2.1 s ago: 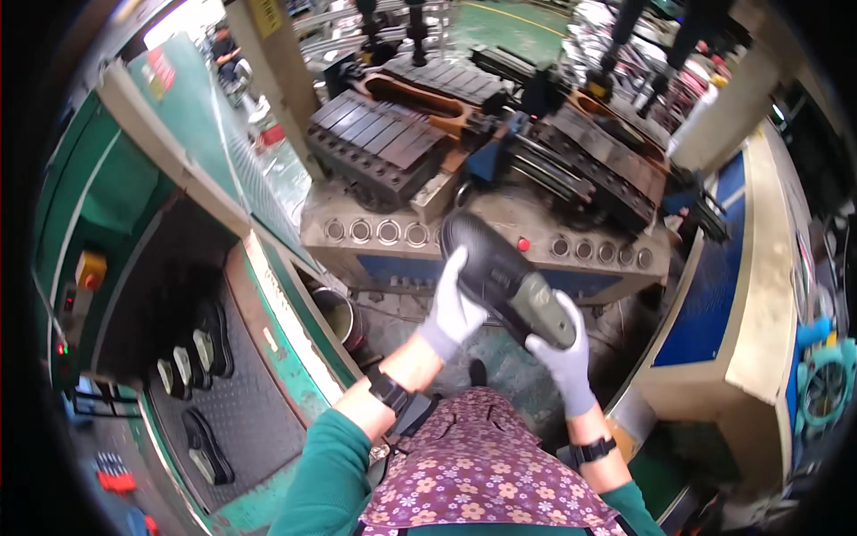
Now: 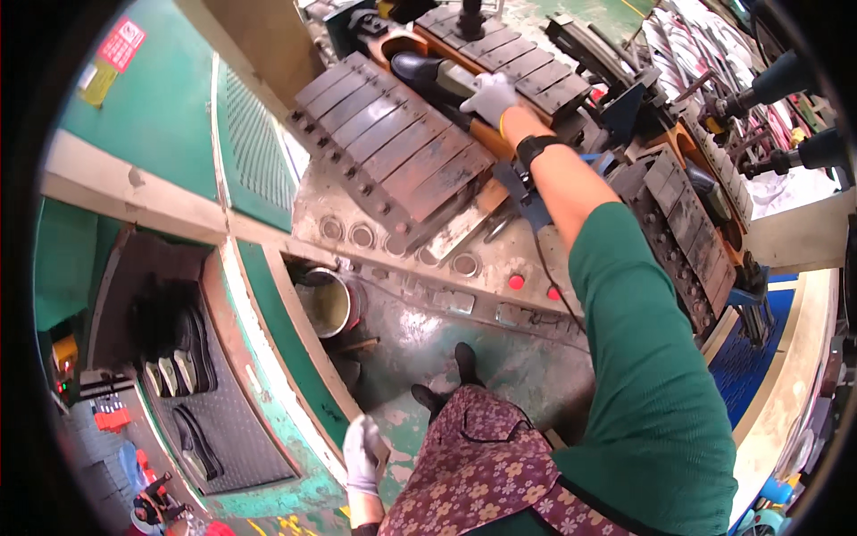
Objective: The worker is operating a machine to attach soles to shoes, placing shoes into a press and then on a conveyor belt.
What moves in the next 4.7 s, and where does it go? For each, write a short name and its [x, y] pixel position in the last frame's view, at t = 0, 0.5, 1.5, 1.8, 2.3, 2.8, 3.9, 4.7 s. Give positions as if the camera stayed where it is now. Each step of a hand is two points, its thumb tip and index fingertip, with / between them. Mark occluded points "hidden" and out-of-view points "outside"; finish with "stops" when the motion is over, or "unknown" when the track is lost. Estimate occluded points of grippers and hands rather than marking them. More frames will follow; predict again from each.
black shoe on olive last: hidden hidden [611, 503] [611, 503] [622, 500] [584, 514] hidden hidden
black shoe on olive last: [710, 194] hidden hidden hidden hidden hidden [704, 185] [737, 194]
left hand: [357, 429]/[363, 418] [320, 433]/[292, 423] [465, 443]/[471, 440] [554, 497]/[562, 489] [609, 508]/[625, 486] [577, 507]/[589, 512] [452, 419]/[445, 406] [520, 415]/[517, 394]
right hand: [462, 108]/[475, 82] [509, 373]/[504, 379] [533, 481]/[530, 475] [527, 524]/[538, 529] [521, 520]/[532, 522] [522, 532]/[529, 531] [699, 202]/[712, 184] [727, 226]/[745, 197]

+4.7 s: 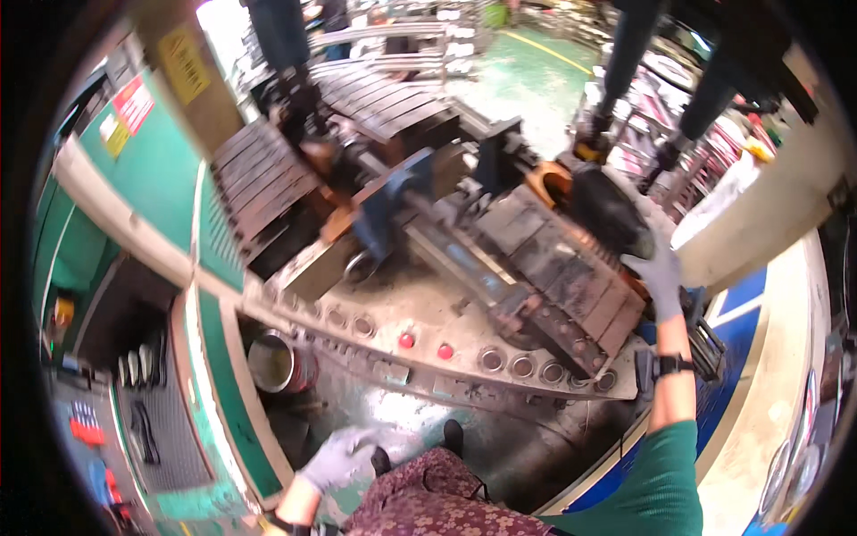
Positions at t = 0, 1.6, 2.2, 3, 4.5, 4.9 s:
black shoe on olive last: hidden outside outside [586, 417] [584, 218] [593, 224]
black shoe on olive last: [611, 214] hidden hidden [153, 420] stops
left hand: [372, 452]/[375, 434] [147, 409]/[146, 394] [295, 521]/[308, 518] [507, 479]/[522, 420] [331, 484]/[335, 483] [253, 459]/[242, 448]
right hand: [625, 259]/[646, 222] outside outside [603, 481]/[635, 441] [602, 248]/[610, 223] [648, 300]/[634, 303]

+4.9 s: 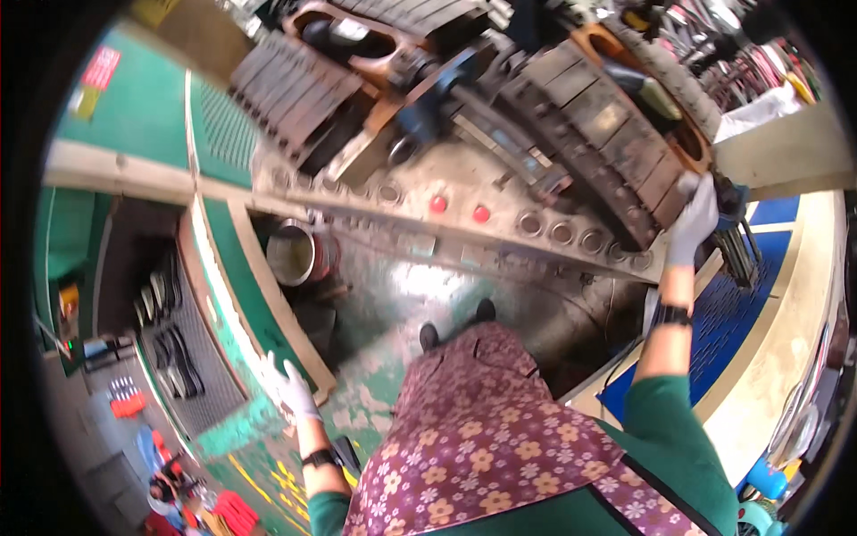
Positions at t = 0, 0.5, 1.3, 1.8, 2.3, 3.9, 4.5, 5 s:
black shoe on olive last: [348, 38] [348, 38] [348, 38] [349, 37] [349, 35] [200, 339] hidden hidden
left hand: [286, 365]/[273, 356] [297, 371]/[279, 358] [259, 312]/[228, 304] [266, 317]/[232, 307] [268, 319]/[235, 307] [184, 322]/[190, 316] [449, 433]/[468, 429] [526, 449]/[547, 440]
right hand: [698, 180]/[683, 180] [534, 373]/[523, 388] [358, 240]/[362, 230] [367, 50]/[391, 30] [364, 48]/[376, 29] [294, 425]/[296, 392] [492, 479]/[500, 476] [611, 507]/[613, 502]

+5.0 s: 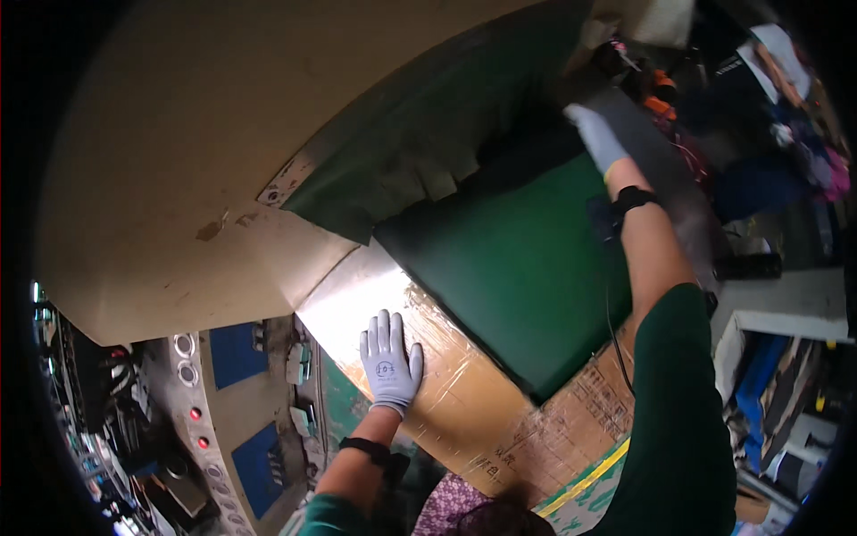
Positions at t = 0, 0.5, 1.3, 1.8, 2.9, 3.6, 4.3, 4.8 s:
black shoe on olive last: hidden [541, 169] [267, 531] hidden [140, 497] [145, 489] [128, 512] [128, 512]
left hand: [418, 347]/[393, 316] [422, 351]/[397, 320] [242, 505]/[254, 477] outside outside outside outside outside
right hand: [564, 108]/[565, 105] [588, 166]/[586, 154] outside/[323, 477] unknown

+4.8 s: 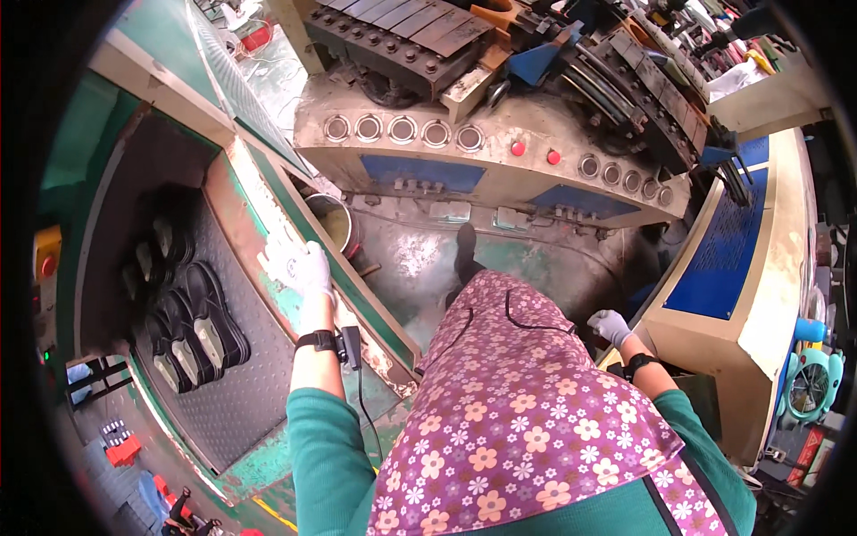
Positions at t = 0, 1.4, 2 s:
black shoe on olive last: hidden [686, 66] [650, 64]
left hand: [308, 246]/[282, 223] [321, 228]/[303, 227] [453, 307]/[436, 305]
right hand: [589, 322]/[589, 324] [699, 87]/[698, 81] [655, 75]/[655, 69]

